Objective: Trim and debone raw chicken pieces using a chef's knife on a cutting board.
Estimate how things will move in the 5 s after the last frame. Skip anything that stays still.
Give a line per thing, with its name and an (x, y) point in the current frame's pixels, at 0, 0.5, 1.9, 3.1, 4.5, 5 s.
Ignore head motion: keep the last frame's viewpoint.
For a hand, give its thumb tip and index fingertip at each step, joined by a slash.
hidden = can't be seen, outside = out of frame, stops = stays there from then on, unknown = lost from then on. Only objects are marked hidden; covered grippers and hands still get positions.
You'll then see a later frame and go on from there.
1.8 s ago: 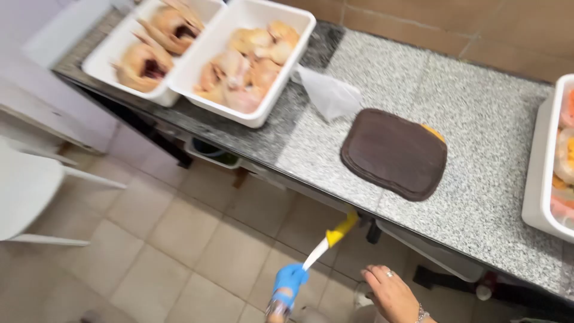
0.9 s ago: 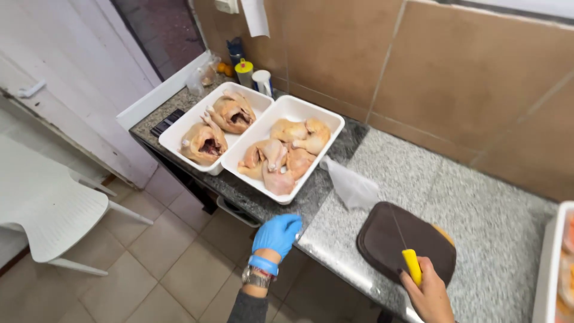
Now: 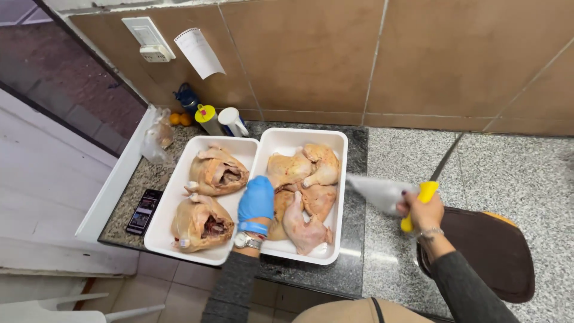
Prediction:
yellow-handled knife: (432, 183) (496, 208) (554, 297) (550, 277) outside outside
raw chicken leg quarter: (307, 198) (342, 176) (562, 269) (552, 257) (567, 280) (530, 256)
translucent white plastic bag: (381, 192) (415, 148) stops
left hand: (267, 184)/(265, 185) (349, 150)/(332, 150) (531, 288)/(494, 252) (533, 281)/(492, 248) (541, 292)/(506, 256) (492, 220)/(481, 213)
right hand: (407, 193)/(416, 191) (474, 221)/(478, 222) outside (566, 293)/(546, 270) outside outside

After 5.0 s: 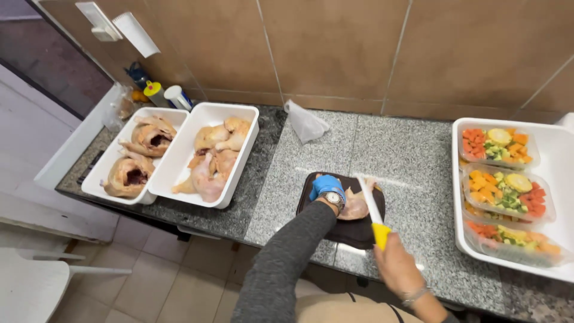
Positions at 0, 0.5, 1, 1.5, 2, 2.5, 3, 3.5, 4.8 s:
yellow-handled knife: (378, 224) (362, 226) (363, 223) (334, 226) (328, 222) (330, 228) (344, 269) (330, 216) (330, 267)
raw chicken leg quarter: (355, 203) (351, 206) (345, 212) (349, 208) (342, 202) (346, 205) (347, 214) (349, 207) (353, 208)
left hand: (336, 176)/(333, 172) (339, 191)/(333, 186) (324, 197)/(325, 204) (318, 200)/(309, 200) (326, 206)/(309, 179) (320, 204)/(308, 180) (323, 204)/(318, 190) (321, 199)/(313, 181) (264, 172)/(260, 163)
right hand: (377, 246)/(390, 240) (368, 244)/(374, 243) (361, 243)/(374, 239) (335, 247)/(345, 242) (325, 232)/(337, 231) (328, 243)/(340, 244) (342, 286)/(356, 285) (327, 227)/(338, 227) (324, 279)/(324, 279)

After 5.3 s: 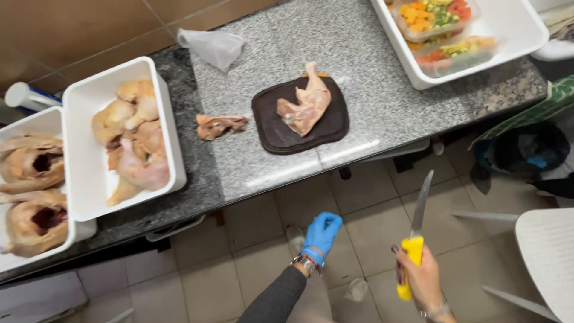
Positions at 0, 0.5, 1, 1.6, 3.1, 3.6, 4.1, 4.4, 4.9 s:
yellow-handled knife: (414, 237) (414, 255) (389, 242) (429, 278) (340, 95) (349, 112) (380, 72) outside outside
large white-handled chef's knife: hidden hidden hidden (389, 310) (266, 40) (294, 24) outside (337, 9) (332, 16)
left hand: (338, 219)/(336, 218) (339, 206)/(339, 210) (327, 201)/(326, 203) (338, 306)/(328, 303) (256, 96)/(258, 101) (291, 75)/(275, 75) (318, 57)/(304, 64) (330, 62)/(312, 71) (327, 67)/(311, 73)
right hand: (396, 250)/(403, 249) (400, 264)/(405, 266) (380, 255)/(386, 246) (436, 303)/(427, 275) (338, 100)/(345, 90) (362, 93)/(357, 103) (383, 68)/(385, 70) outside/(379, 24) outside

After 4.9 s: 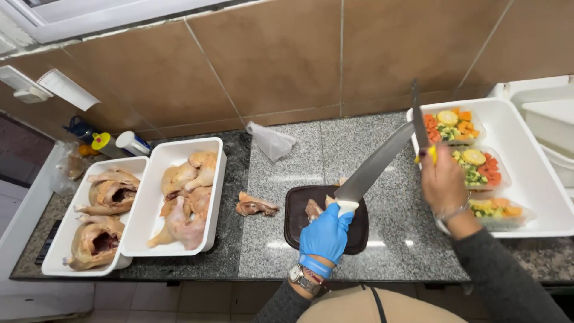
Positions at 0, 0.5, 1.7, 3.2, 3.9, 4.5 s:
yellow-handled knife: (425, 148) (405, 185) (404, 255) (399, 256) (434, 171) (429, 175)
large white-handled chef's knife: (363, 179) (365, 189) (356, 180) (367, 174) (372, 178) (380, 196)
left hand: (349, 214)/(337, 212) (350, 223)/(338, 218) (351, 215)/(339, 217) (356, 215)/(344, 215) (356, 211)/(341, 208) (363, 230)/(351, 226)
right hand: (421, 165)/(426, 168) (412, 189)/(401, 205) (413, 244)/(410, 254) (408, 249)/(411, 243) (438, 185)/(436, 188) (432, 190)/(419, 209)

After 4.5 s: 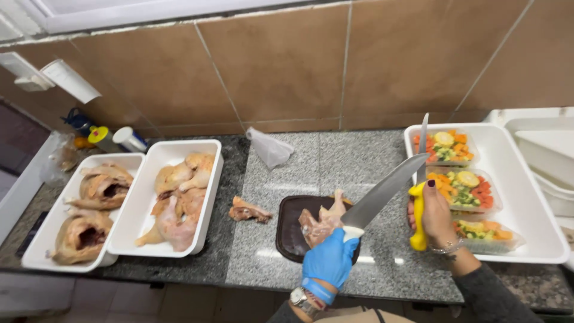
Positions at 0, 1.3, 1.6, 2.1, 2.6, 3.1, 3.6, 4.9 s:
yellow-handled knife: (420, 184) (423, 255) (394, 263) (359, 260) (323, 236) (327, 246) (325, 254) (329, 250)
large white-handled chef's knife: (371, 204) (386, 230) stops
raw chicken leg quarter: (321, 223) (328, 228) (316, 225) (303, 207) (279, 204) (289, 204) (288, 209) (297, 212)
left hand: (353, 238)/(342, 234) (333, 244)/(323, 217) (331, 231)/(322, 225) (309, 218)/(312, 223) (289, 233)/(297, 226) (300, 233)/(302, 227) (302, 233)/(302, 224) (310, 223)/(321, 219)
right hand: (422, 199)/(409, 218) (415, 269)/(417, 266) (382, 275)/(386, 273) (350, 270)/(357, 264) (334, 256)/(315, 225) (333, 271)/(321, 238) (335, 288)/(333, 259) (341, 274)/(328, 240)

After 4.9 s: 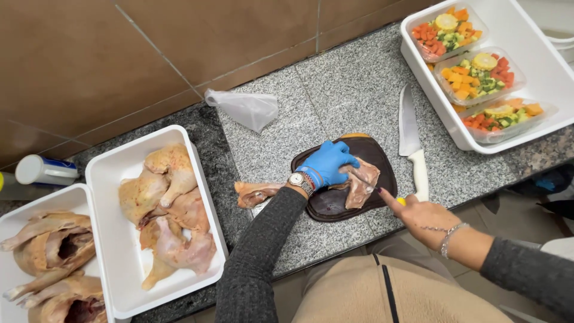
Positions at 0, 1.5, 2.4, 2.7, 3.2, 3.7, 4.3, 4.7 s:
yellow-handled knife: (391, 197) (368, 216) (394, 185) (412, 182) (380, 195) (382, 197) (398, 194) (376, 195)
raw chicken leg quarter: (357, 179) (340, 180) (338, 174) stops
left hand: (348, 176)/(357, 167) (339, 197)/(339, 179) (334, 189)/(341, 167) (337, 176)/(338, 171) (337, 182)/(342, 171) (335, 183)/(335, 174) (337, 179)/(342, 175) (335, 184)/(344, 175)
right hand: (416, 216)/(385, 188) (372, 225)/(360, 199) (418, 193)/(387, 177) (436, 196)/(402, 182) (392, 218)/(374, 192) (401, 218)/(378, 191) (424, 213)/(394, 191) (387, 219)/(369, 193)

